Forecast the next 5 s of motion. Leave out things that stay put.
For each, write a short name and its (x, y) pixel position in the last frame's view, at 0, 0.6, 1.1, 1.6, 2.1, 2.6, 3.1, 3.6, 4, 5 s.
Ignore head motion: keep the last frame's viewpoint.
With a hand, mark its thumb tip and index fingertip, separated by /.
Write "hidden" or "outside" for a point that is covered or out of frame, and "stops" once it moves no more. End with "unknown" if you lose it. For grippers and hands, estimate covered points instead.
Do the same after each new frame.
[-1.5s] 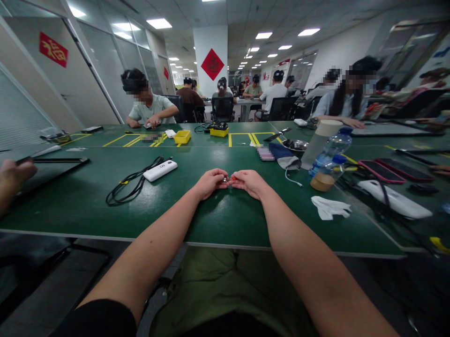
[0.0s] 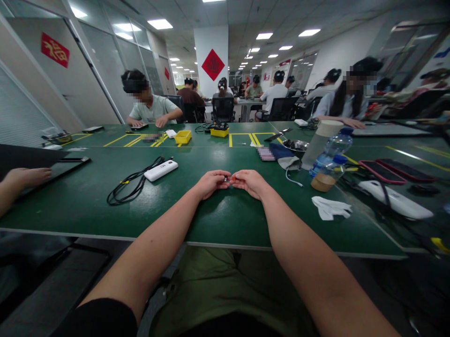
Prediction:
right hand: (234, 177)/(234, 177) (232, 181)/(234, 178) (231, 182)/(235, 180) (232, 182)/(234, 178) (233, 180)/(234, 177) (231, 182)/(232, 178) (234, 179)/(233, 177) (234, 180)/(233, 177) (232, 182)/(233, 177) (234, 186)/(230, 180)

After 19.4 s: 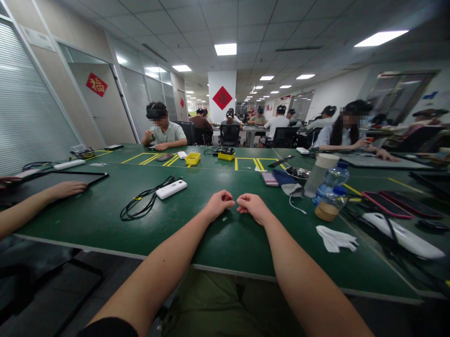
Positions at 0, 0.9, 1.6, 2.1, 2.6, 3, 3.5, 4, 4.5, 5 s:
left hand: (235, 204)/(233, 200) (236, 205)/(235, 202) (236, 204)/(235, 202) (236, 205)/(236, 204) (236, 207)/(235, 205) (238, 214)/(242, 203) (235, 198)/(238, 197) (238, 203)/(238, 203) (225, 194)/(228, 195) (232, 204)/(231, 205)
right hand: (237, 202)/(238, 203) (236, 205)/(237, 203) (235, 206)/(236, 203) (236, 205)/(237, 204) (235, 210)/(235, 205) (235, 217)/(228, 207) (235, 203)/(236, 196) (235, 206)/(234, 199) (235, 207)/(234, 194) (238, 205)/(235, 194)

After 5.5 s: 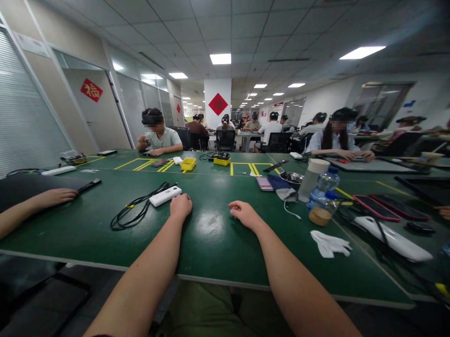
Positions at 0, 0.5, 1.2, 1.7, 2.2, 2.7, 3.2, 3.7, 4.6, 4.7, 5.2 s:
left hand: (190, 201)/(190, 203) (225, 208)/(226, 205) (229, 213)/(233, 211) (228, 213)/(231, 213) (228, 212)/(230, 213) (228, 212)/(230, 212) (228, 212)/(230, 212) (228, 210)/(230, 211) (230, 213)/(232, 213) (231, 213)/(233, 213) (230, 210)/(231, 209)

